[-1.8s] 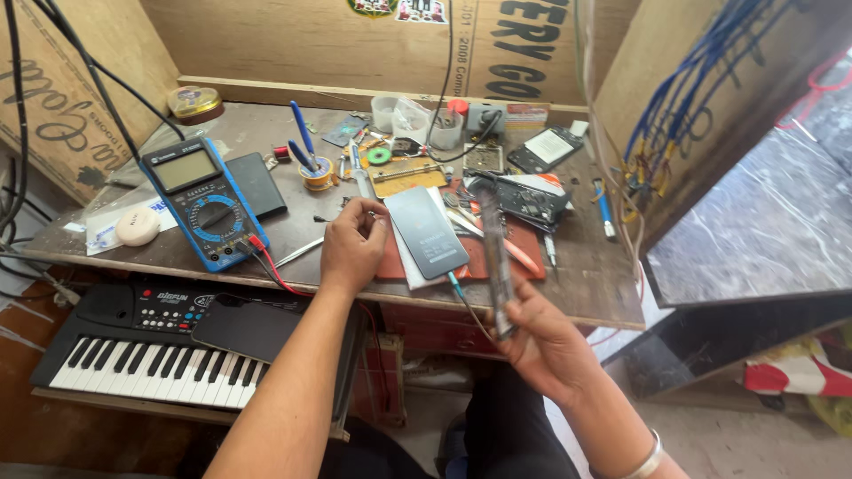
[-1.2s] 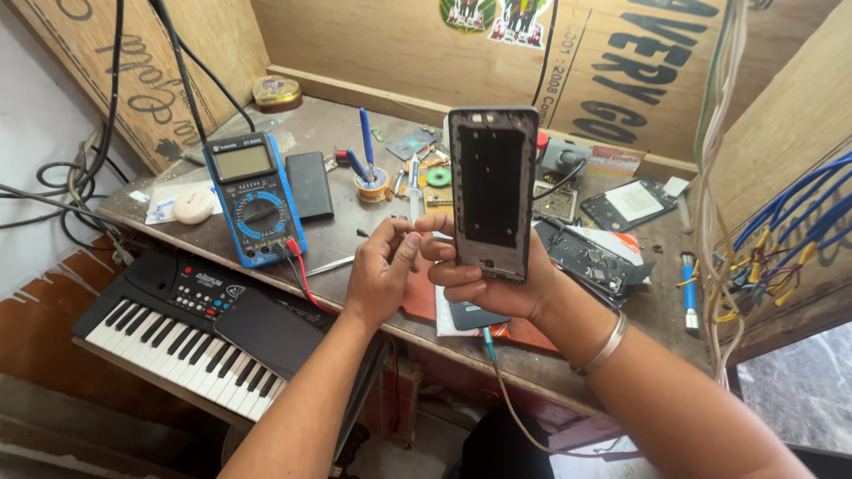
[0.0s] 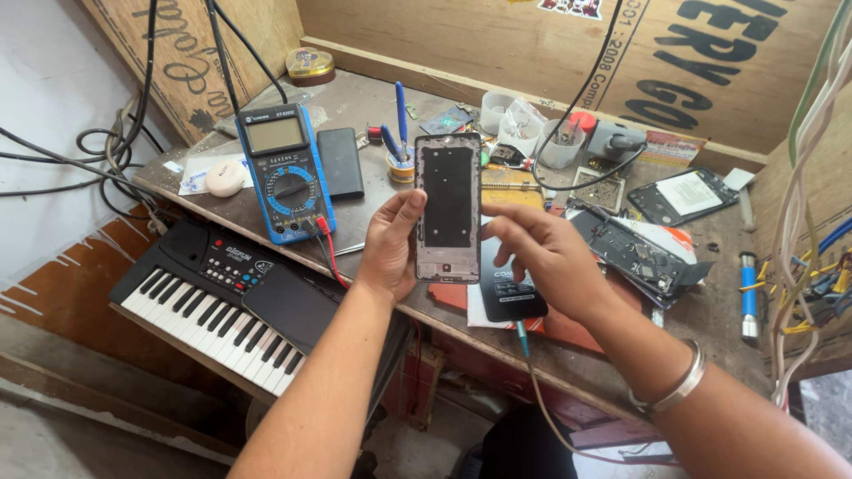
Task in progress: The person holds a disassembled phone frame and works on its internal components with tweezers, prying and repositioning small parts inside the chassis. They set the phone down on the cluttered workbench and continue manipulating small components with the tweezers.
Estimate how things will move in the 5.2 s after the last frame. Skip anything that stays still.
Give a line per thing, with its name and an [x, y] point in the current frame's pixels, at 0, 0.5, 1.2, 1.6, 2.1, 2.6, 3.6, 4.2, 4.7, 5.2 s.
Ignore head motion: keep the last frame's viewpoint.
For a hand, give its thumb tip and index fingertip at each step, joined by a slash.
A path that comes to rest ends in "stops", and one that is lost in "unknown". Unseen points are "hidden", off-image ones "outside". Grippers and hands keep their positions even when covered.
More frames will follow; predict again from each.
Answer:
phone chassis frame with black center panel: [447, 208] [474, 190] [473, 193] [470, 200] [469, 203] [465, 183] [467, 203] [465, 205] [481, 213] [480, 244]
left hand: [418, 195]/[431, 195] [441, 219]/[451, 206] [439, 219]/[446, 214] [441, 224]/[446, 216] [439, 221]/[441, 215] [443, 216]/[445, 200] [439, 221]/[438, 186] [436, 224]/[437, 188] [454, 232]/[458, 196] [467, 219]/[481, 222]
right hand: [496, 226]/[477, 212] [497, 232]/[488, 207] [490, 237]/[503, 202] [486, 238]/[504, 209] [495, 227]/[500, 205] [503, 225]/[502, 193] [502, 226]/[504, 235] [493, 234]/[499, 239] [506, 240]/[513, 241] [481, 281]/[487, 278]

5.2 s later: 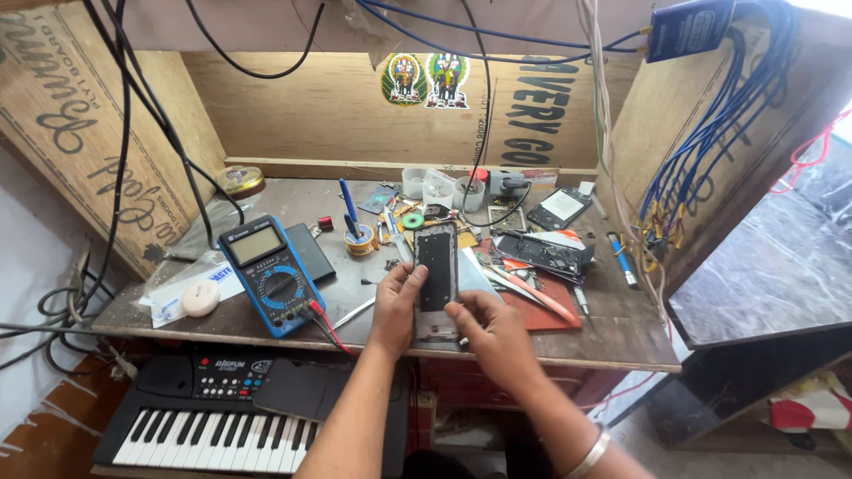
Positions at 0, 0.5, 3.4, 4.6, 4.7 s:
phone chassis frame with black center panel: [437, 282] [437, 284] [425, 285] [447, 302] [452, 305]
left hand: [420, 267]/[430, 266] [419, 259]/[426, 274] [406, 261]/[411, 272] [432, 285]/[429, 294] [439, 294]/[431, 301]
right hand: [450, 309]/[451, 307] [442, 342]/[453, 297] [819, 267]/[797, 241] [476, 296]/[487, 259] [473, 303]/[484, 261]

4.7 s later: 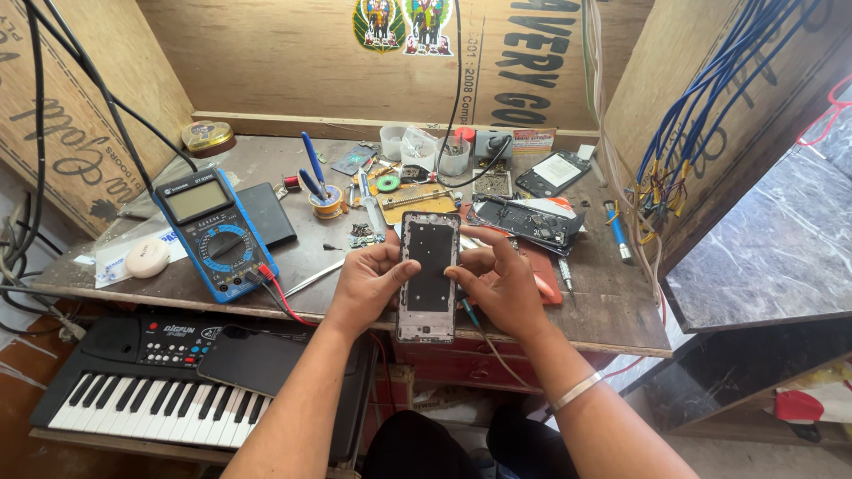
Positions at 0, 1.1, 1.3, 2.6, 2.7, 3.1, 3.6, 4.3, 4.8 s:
phone chassis frame with black center panel: [429, 277] [462, 240] [458, 239] [448, 246] [447, 248] [444, 249] stops
left hand: [415, 264]/[408, 272] [412, 284]/[407, 236] [407, 278]/[399, 234] [388, 277]/[388, 252] [389, 279]/[389, 254] [385, 281]/[386, 255] [391, 287]/[390, 261] [392, 292]/[392, 270] [387, 288]/[386, 264]
right hand: [450, 275]/[464, 230] [488, 244]/[501, 229] [482, 248]/[506, 216] [483, 247]/[499, 210] [488, 245]/[497, 212] [482, 249]/[494, 213] [486, 248]/[494, 213] [485, 249]/[493, 212] [497, 241]/[487, 216]

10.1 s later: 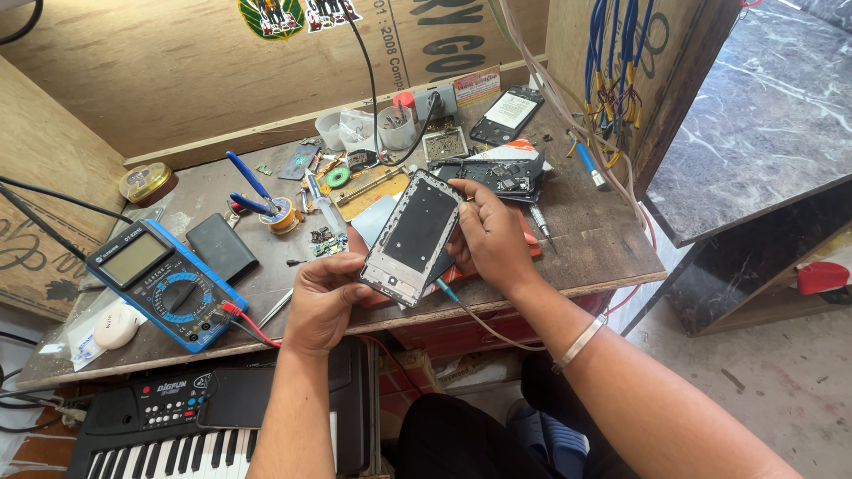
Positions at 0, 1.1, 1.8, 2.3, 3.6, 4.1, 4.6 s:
left hand: [366, 291]/[360, 264] [369, 290]/[364, 264] [372, 289]/[367, 265] [375, 288]/[371, 264] [376, 285]/[369, 261] [376, 283]/[369, 257] [367, 267]/[361, 228]
right hand: [459, 206]/[451, 184] [458, 209]/[453, 182] [462, 207]/[455, 182] [464, 203]/[457, 183] [466, 204]/[458, 181] [473, 200]/[461, 182] [464, 203]/[466, 171]

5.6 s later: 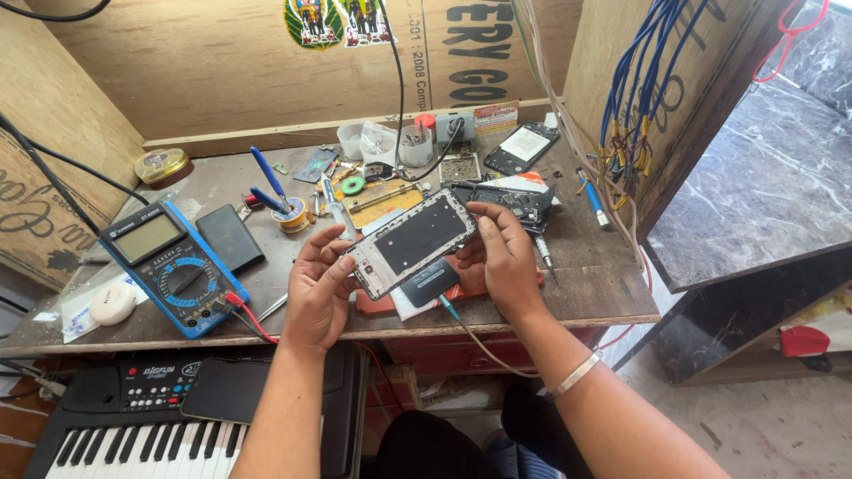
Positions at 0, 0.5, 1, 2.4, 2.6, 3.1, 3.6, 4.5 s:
left hand: [348, 259]/[341, 227] [346, 259]/[349, 241] [349, 268]/[353, 249] [374, 263]/[355, 217] [370, 262]/[352, 217] [357, 256]/[339, 236] [339, 265]/[345, 222] [382, 282]/[372, 242]
right hand: [483, 222]/[468, 209] [475, 222]/[462, 211] [473, 219]/[469, 229] [479, 221]/[472, 216] [476, 215]/[468, 217] [450, 244]/[454, 233] [462, 241]/[466, 232] [453, 234]/[483, 184]

